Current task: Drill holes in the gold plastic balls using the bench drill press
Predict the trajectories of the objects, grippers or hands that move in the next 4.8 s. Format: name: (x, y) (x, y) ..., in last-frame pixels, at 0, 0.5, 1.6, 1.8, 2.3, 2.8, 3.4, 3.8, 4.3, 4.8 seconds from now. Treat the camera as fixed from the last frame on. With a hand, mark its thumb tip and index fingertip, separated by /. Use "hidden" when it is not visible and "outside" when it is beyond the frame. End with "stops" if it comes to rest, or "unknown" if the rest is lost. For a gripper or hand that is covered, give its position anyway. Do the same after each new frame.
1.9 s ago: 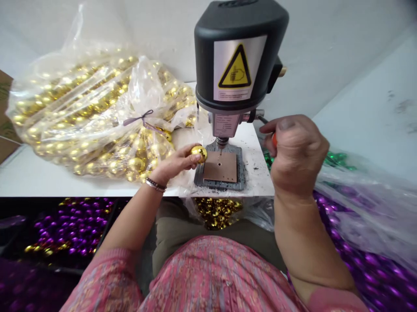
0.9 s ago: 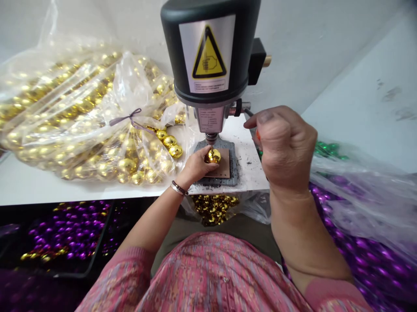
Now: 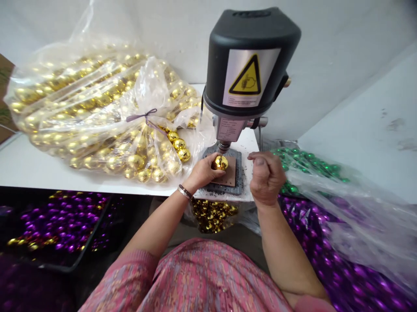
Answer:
drill press lever with red knob: (261, 156) (288, 124) (283, 134) (282, 135) (280, 138) (279, 141) (279, 142) (281, 141) (281, 143) (268, 151)
gold plastic ball: (221, 164) (216, 171) hidden hidden hidden hidden hidden hidden hidden hidden
gold plastic ball: (184, 155) (184, 155) (184, 155) (187, 156) (195, 158) (206, 175) (207, 167) (213, 162) (221, 164) (221, 163)
left hand: (224, 172)/(223, 158) (217, 180)/(218, 162) (186, 153)/(183, 154) (189, 160)/(189, 150) (196, 158)/(199, 150) (213, 183)/(210, 165) (212, 172)/(209, 157) (221, 163)/(216, 160) (223, 171)/(219, 153) (224, 171)/(221, 155)
right hand: (256, 161)/(248, 158) (310, 84)/(280, 119) (303, 107)/(273, 133) (302, 110)/(276, 137) (297, 116)/(270, 136) (293, 120)/(268, 138) (293, 122)/(267, 139) (296, 119)/(267, 139) (297, 122)/(266, 136) (268, 150)/(257, 156)

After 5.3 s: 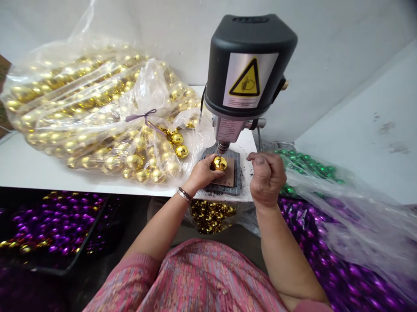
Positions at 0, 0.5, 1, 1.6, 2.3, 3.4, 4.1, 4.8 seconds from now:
drill press lever with red knob: (261, 156) (282, 131) (281, 134) (284, 130) (295, 104) (266, 151) (284, 128) (284, 130)
gold plastic ball: (220, 164) (216, 175) hidden hidden hidden hidden hidden hidden
gold plastic ball: (182, 152) (182, 152) (183, 152) (200, 161) (214, 162) (220, 164) (218, 167) (208, 216)
left hand: (223, 173)/(221, 157) (219, 187)/(219, 167) (181, 149)/(181, 146) (200, 159)/(200, 158) (219, 166)/(216, 157) (222, 172)/(218, 156) (220, 176)/(218, 160) (200, 183)/(200, 170)
right hand: (256, 160)/(249, 158) (299, 103)/(274, 131) (299, 113)/(270, 135) (304, 100)/(276, 130) (340, 31)/(286, 104) (266, 155)/(253, 154) (307, 104)/(273, 129) (308, 104)/(273, 129)

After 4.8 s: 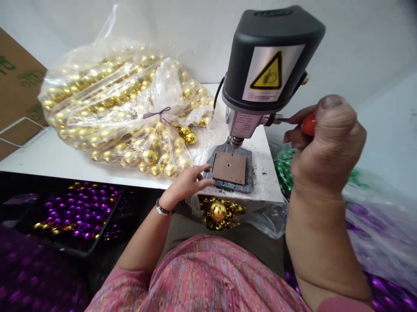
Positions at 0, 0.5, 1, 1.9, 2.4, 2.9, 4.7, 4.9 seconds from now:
drill press lever with red knob: (304, 124) (304, 124) (313, 103) (314, 74) (289, 144) (282, 146) (296, 136) (295, 139)
gold plastic ball: (191, 138) (192, 136) (217, 159) (230, 160) (230, 160) (231, 161) hidden hidden
gold plastic ball: hidden hidden (188, 131) (188, 131) (188, 131) (188, 131) (193, 131) (203, 137)
left hand: (211, 179)/(211, 166) (191, 141)/(193, 136) (220, 163)/(218, 150) (232, 167)/(229, 151) (233, 167)/(230, 151) (233, 168)/(229, 151) (195, 138)/(193, 131) (204, 144)/(203, 134)
right hand: (333, 95)/(292, 123) (327, 101)/(290, 124) (341, 61)/(308, 105) (342, 22)/(313, 67) (297, 120)/(286, 150) (284, 142)/(267, 151) (309, 113)/(281, 136) (308, 115)/(281, 138)

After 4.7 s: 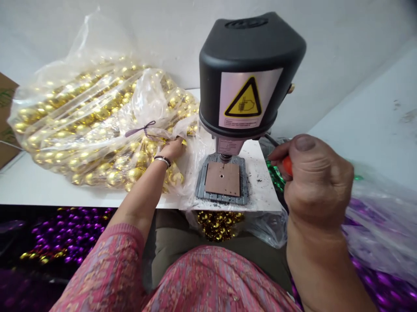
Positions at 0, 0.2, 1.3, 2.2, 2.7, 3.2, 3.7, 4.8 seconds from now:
drill press lever with red knob: (285, 160) (284, 163) (283, 167) (271, 169) (267, 171) (289, 150) (291, 153) (285, 163)
gold plastic ball: (182, 142) (192, 149) (217, 172) (224, 173) (223, 173) (222, 177) hidden hidden
left hand: (185, 148)/(184, 141) (195, 156)/(193, 144) (221, 174)/(215, 165) (227, 180)/(223, 163) (227, 180)/(223, 163) (227, 185)/(223, 168) (179, 162)/(183, 155) (196, 171)/(193, 154)
right hand: (296, 138)/(270, 158) (296, 141)/(270, 160) (300, 144)/(269, 163) (279, 165)/(262, 171) (271, 170)/(255, 172) (309, 125)/(278, 152) (316, 118)/(279, 149) (302, 143)/(273, 160)

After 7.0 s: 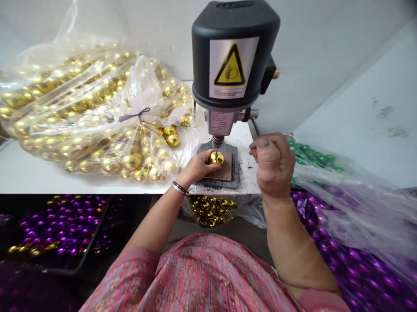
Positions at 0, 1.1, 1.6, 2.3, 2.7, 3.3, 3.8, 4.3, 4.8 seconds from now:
drill press lever with red knob: (259, 145) (270, 130) (269, 133) (267, 136) (279, 102) (268, 123) (261, 138) (257, 145) (266, 125)
gold plastic ball: (216, 159) (210, 194) hidden hidden hidden hidden hidden hidden hidden
gold plastic ball: (173, 140) (173, 140) (181, 141) (205, 160) (207, 158) (217, 158) (216, 159) stops
left hand: (218, 167)/(217, 152) (194, 160)/(195, 148) (185, 145)/(180, 139) (207, 166)/(204, 152) (211, 163)/(207, 150) (216, 168)/(218, 152) (218, 168)/(218, 151) (219, 167)/(220, 154) (219, 168)/(216, 157)
right hand: (261, 141)/(250, 149) (286, 107)/(263, 130) (287, 112)/(260, 133) (283, 116)/(260, 137) (300, 53)/(276, 102) unknown

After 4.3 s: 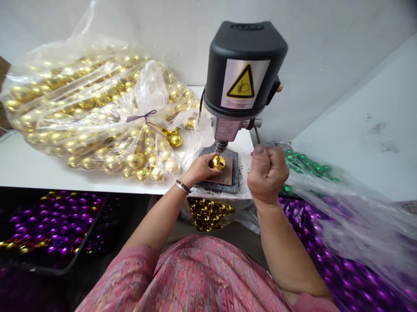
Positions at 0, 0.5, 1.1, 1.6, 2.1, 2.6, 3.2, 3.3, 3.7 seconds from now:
drill press lever with red knob: (259, 152) (269, 133) (270, 137) (268, 136) (269, 135) (281, 110) (278, 117) (277, 121) (265, 143)
gold plastic ball: (176, 140) (176, 140) (174, 139) (186, 141) (209, 163) (215, 160) (217, 162) stops
left hand: (220, 171)/(221, 158) (219, 172)/(218, 161) (177, 146)/(182, 142) (185, 149)/(187, 138) (213, 168)/(211, 161) (219, 166)/(215, 158) (218, 170)/(218, 157) stops
right hand: (257, 148)/(254, 159) (275, 117)/(264, 142) (279, 112)/(265, 140) (277, 120)/(264, 146) (279, 114)/(264, 143) (290, 61)/(276, 108) (294, 75)/(275, 120) (291, 84)/(272, 124) (267, 136)/(260, 153)

